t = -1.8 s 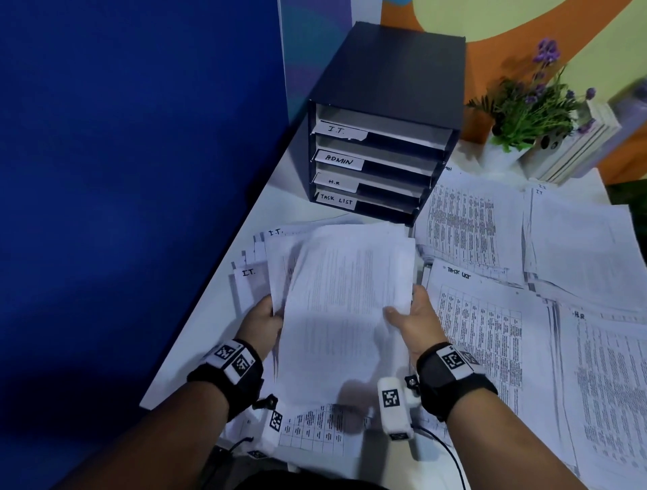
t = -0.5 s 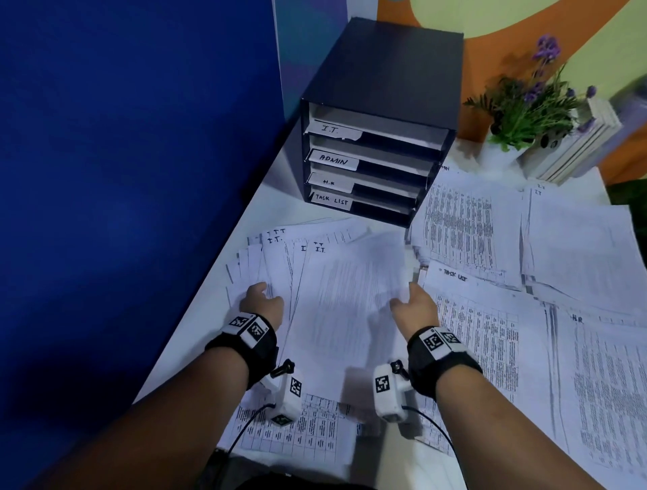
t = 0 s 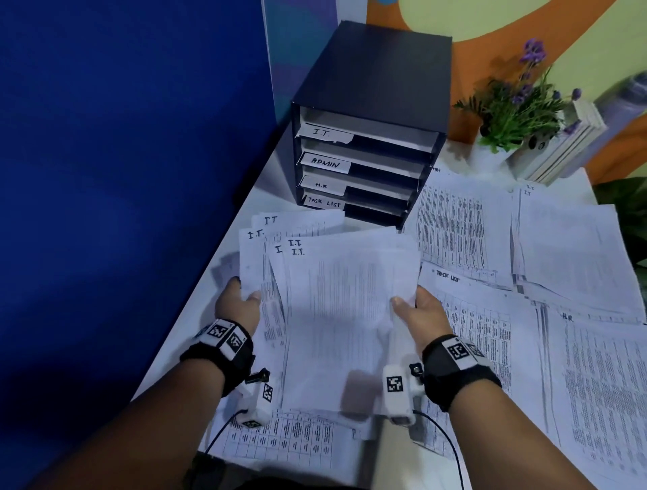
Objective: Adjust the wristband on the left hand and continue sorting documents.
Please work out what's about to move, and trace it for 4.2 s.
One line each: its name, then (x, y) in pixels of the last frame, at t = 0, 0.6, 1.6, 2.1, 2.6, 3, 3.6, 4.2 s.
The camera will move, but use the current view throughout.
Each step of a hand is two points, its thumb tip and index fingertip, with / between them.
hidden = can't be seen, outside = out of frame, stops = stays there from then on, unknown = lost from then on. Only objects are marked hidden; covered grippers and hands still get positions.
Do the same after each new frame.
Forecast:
bunch of sheets marked I.T.: (342, 321) (339, 323) (337, 313) (368, 305) (376, 237) (360, 271) (450, 237) (575, 252)
thin bunch of sheets marked ADMIN: hidden hidden hidden hidden hidden (345, 324) (406, 276) (482, 280)
left hand: (254, 290)/(251, 283) (256, 292)/(256, 298) (278, 272)/(290, 282) (312, 268)/(311, 267) (345, 252)/(340, 249) (359, 271)/(324, 271) (439, 230)/(427, 222) (506, 261)/(523, 238)
right hand: (391, 299)/(390, 292) (392, 300)/(395, 281) (394, 306)/(395, 288) (431, 301)/(431, 284) (458, 270)/(477, 240) (425, 299)/(440, 283) (563, 298)/(558, 294) outside

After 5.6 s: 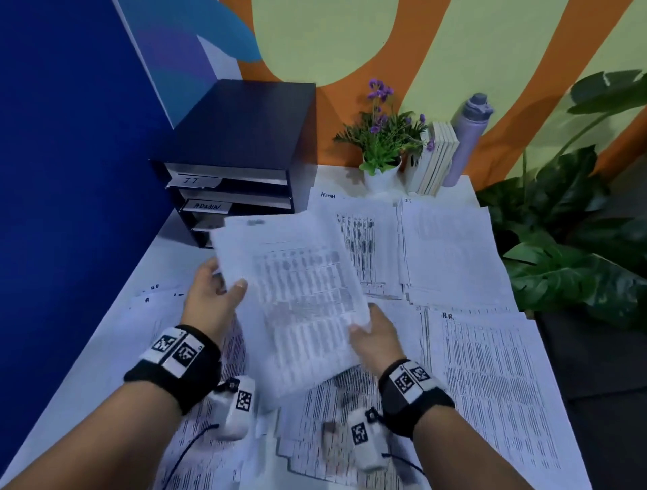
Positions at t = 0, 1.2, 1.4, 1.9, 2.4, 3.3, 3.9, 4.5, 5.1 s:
thin bunch of sheets marked ADMIN: (293, 301) (329, 244) (329, 244) (329, 244) (329, 244) (329, 244) hidden hidden hidden
printed sheet marked ADMIN: hidden (212, 376) (224, 371) (244, 350) (242, 366) (320, 314) (356, 228) (355, 190) hidden
sheet marked I.T. with a black line: hidden hidden hidden (180, 353) (187, 353) (207, 340) (265, 305) (338, 288) (396, 311)
bunch of sheets marked ADMIN: hidden hidden hidden hidden (160, 342) (156, 276) (187, 266) (265, 253) (308, 278)
left hand: (241, 282)/(228, 260) (187, 382)/(144, 353) (193, 397)/(148, 359) (171, 370)/(154, 368) (175, 380)/(157, 382) (145, 336)/(152, 327) (213, 305)/(208, 308) (262, 282)/(271, 291) (297, 281)/(291, 280)
right hand: (354, 324)/(357, 305) (262, 356)/(264, 351) (250, 363)/(271, 341) (284, 352)/(294, 341) (285, 364)/(289, 354) (370, 318)/(375, 297) (386, 241)/(385, 226) (385, 278)/(392, 270) (447, 309)/(440, 302)

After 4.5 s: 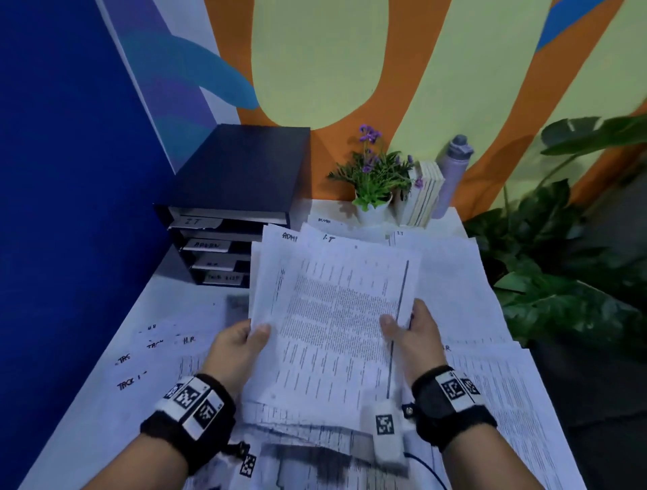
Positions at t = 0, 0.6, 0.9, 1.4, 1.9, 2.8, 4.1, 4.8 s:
sheet marked I.T. with a black line: (339, 325) (395, 346) (379, 336) (441, 262) (448, 287) stops
bunch of sheets marked ADMIN: (268, 293) (310, 317) (310, 294) (332, 313) (372, 312) (343, 347) (319, 335) (340, 341)
bunch of sheets marked H.R.: hidden hidden hidden hidden hidden (238, 281) (248, 282) (211, 274)
left hand: (265, 322)/(274, 332) (301, 323)/(295, 322) (326, 329)/(319, 328) (308, 305)/(289, 309) (338, 322)/(341, 323) (272, 329)/(271, 340) (269, 336)/(250, 343) (213, 320)/(205, 308)
right hand: (384, 314)/(390, 306) (445, 344)/(438, 337) (431, 328)/(435, 325) (496, 332)/(483, 314) (431, 307)/(435, 278) (400, 343)/(398, 343) (366, 345)/(363, 334) (390, 338)/(394, 328)

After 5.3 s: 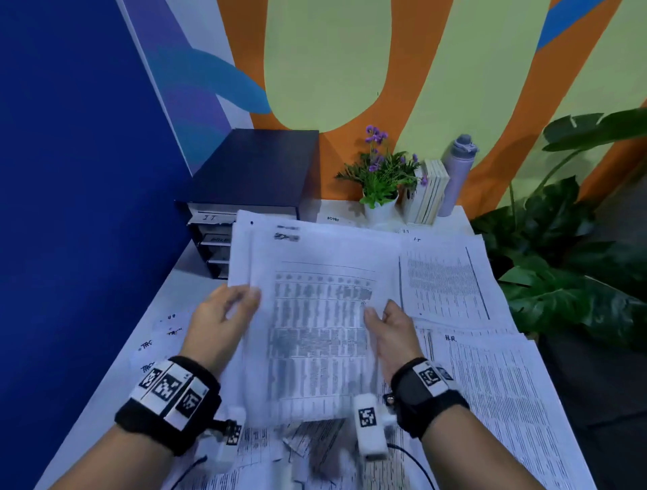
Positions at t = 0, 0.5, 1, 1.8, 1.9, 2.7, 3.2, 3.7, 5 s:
bunch of sheets marked ADMIN: (318, 321) (393, 270) (351, 258) (352, 265) stops
bunch of sheets marked H.R.: (241, 273) (244, 291) (220, 296) (236, 301) (236, 304) (267, 269) (260, 304) (260, 313) (308, 298)
printed sheet marked H.R.: (318, 443) (318, 443) (318, 443) (309, 380) (309, 383) (280, 339) (337, 321) (360, 337) (389, 358)
left hand: (258, 288)/(264, 294) (205, 297)/(220, 276) (171, 311)/(188, 289) (191, 314)/(208, 299) (191, 316)/(208, 302) (269, 330)/(251, 295) (275, 275)/(269, 279) (280, 291)/(275, 285) (328, 311)/(305, 261)
right hand: (364, 308)/(364, 313) (417, 328)/(427, 315) (396, 282)/(398, 269) (355, 353)/(369, 327) (350, 350)/(368, 324) (336, 283)/(334, 279) (379, 301)/(389, 286) (410, 316)/(408, 310) (429, 346)/(432, 353)

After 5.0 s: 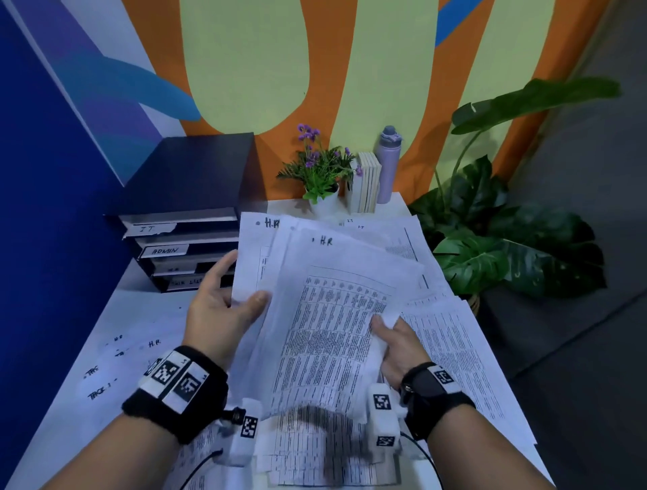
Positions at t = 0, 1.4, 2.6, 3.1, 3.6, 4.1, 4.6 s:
bunch of sheets marked H.R.: (258, 293) (430, 366) (454, 361) stops
printed sheet marked H.R.: (329, 328) (431, 366) (454, 361) stops
thin bunch of sheets marked H.R.: (152, 359) (152, 359) (152, 359) (162, 389) (212, 367) (205, 372) (292, 327)
thin bunch of sheets marked TASK LIST: hidden hidden (109, 402) (122, 409) (143, 432) (136, 349) (205, 307)
left hand: (268, 296)/(241, 253) (329, 415)/(341, 367) (165, 442)/(124, 414) (153, 443)/(118, 416) (124, 418)/(122, 403) (147, 383)/(147, 372) (219, 293)/(213, 307)
right hand: (370, 317)/(373, 322) (481, 339)/(481, 326) (248, 380)/(248, 383) (249, 358)/(252, 348) (270, 354)/(277, 351) (269, 359)/(264, 357) (343, 305)/(350, 314)

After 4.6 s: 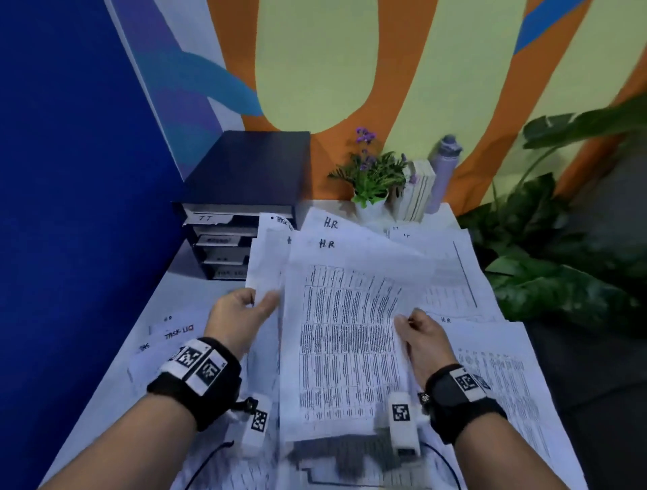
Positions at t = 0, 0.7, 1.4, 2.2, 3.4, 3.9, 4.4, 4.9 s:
thin bunch of sheets marked H.R.: (344, 333) (457, 367) (492, 391) stops
thin bunch of sheets marked TASK LIST: (265, 303) (387, 320) (363, 310) (362, 360) (348, 370) stops
bunch of sheets marked TASK LIST: (167, 349) (167, 349) (167, 349) (167, 349) (250, 412) (259, 398) (264, 395) (256, 395)
left hand: (279, 291)/(271, 303) (362, 308)/(368, 290) (312, 312)/(306, 324) (241, 371)/(226, 358) (181, 409)/(167, 399) (160, 403)/(150, 399) (143, 394)/(133, 389) (140, 381)/(144, 374)
right hand: (396, 317)/(405, 328) (530, 352)/(517, 346) (400, 314)/(404, 317) (415, 372)/(410, 355) (282, 382)/(290, 358) (279, 361)/(283, 356) (291, 362)/(297, 362) (279, 364)/(273, 348)

